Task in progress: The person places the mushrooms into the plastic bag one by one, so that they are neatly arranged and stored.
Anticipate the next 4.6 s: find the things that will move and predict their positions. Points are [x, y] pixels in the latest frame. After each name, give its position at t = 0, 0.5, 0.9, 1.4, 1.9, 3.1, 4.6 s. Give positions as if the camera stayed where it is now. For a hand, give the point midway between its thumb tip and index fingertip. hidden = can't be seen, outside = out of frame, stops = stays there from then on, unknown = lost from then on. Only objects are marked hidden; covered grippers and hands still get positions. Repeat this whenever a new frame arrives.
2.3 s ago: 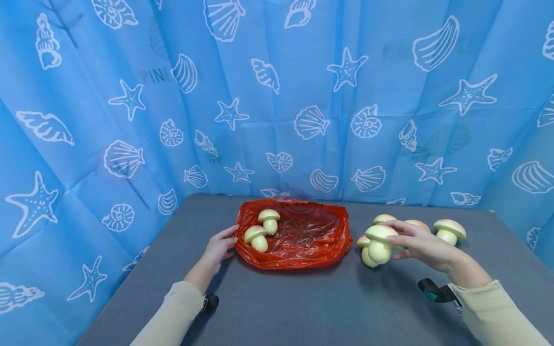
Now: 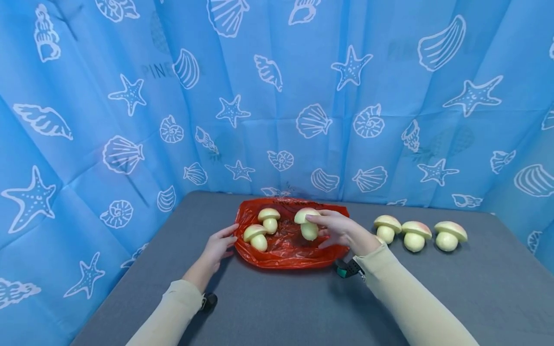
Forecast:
pale toy mushroom: [308, 223] [299, 220] [295, 216] stops
right hand: [312, 216] [308, 215] [302, 212] [303, 212] [303, 211] [321, 214] [308, 212]

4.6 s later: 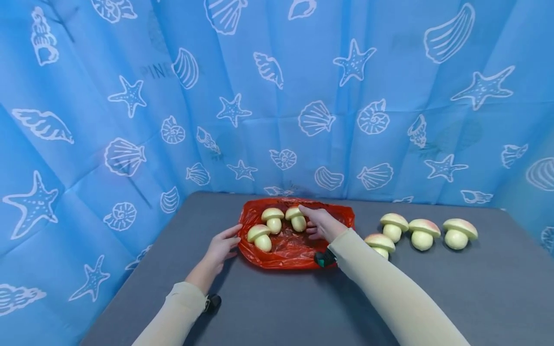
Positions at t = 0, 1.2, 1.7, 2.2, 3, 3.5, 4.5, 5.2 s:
right hand: [311, 212] [323, 213] [353, 212] [387, 219] [394, 235] [390, 235] [393, 234] [383, 222]

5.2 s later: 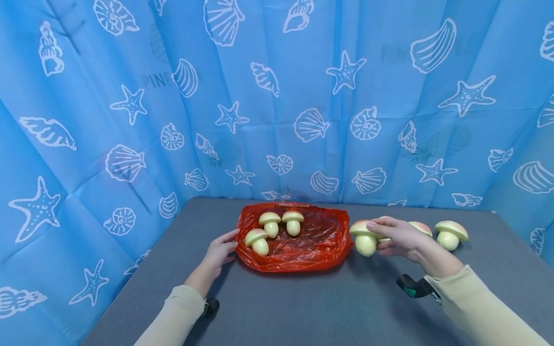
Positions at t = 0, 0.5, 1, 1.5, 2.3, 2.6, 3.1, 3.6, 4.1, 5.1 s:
pale toy mushroom: [365, 237] [347, 232] [334, 230] [318, 232] [293, 238] [288, 240] stops
right hand: [376, 224] [357, 220] [344, 219] [327, 222] [302, 228] [298, 231] [294, 232] [294, 231] [300, 230] [352, 220]

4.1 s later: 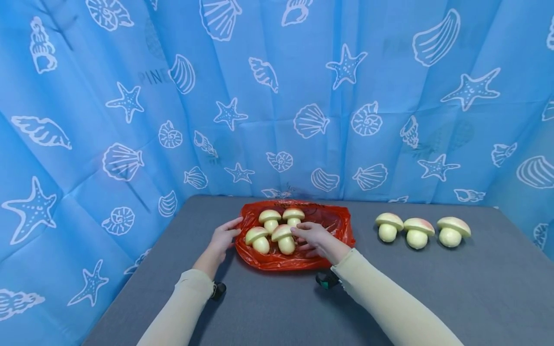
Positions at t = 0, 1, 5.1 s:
right hand: [300, 228] [354, 218] unknown

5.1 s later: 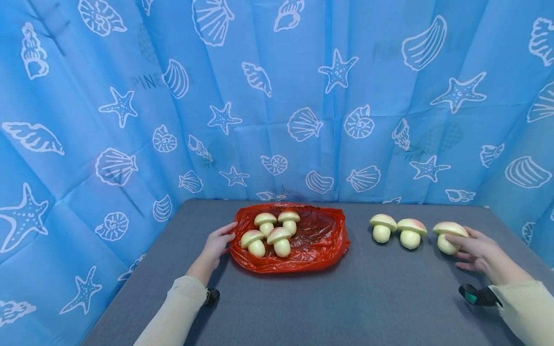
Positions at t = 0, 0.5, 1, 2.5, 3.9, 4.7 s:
pale toy mushroom: hidden hidden [428, 231] [348, 219] [311, 217] [311, 226]

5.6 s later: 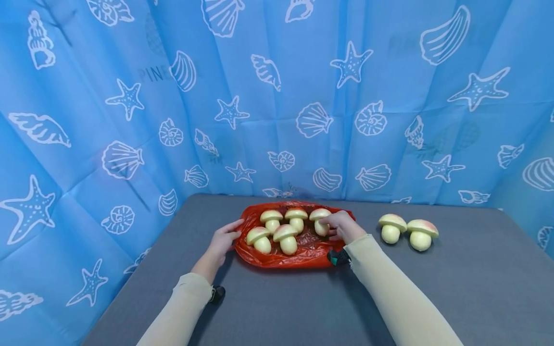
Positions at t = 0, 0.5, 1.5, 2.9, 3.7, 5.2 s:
pale toy mushroom: [422, 235] [422, 235] [422, 235] [422, 235] [423, 236] [429, 246]
right hand: [329, 222] [333, 221] [383, 214] [444, 223] [437, 226] [441, 233]

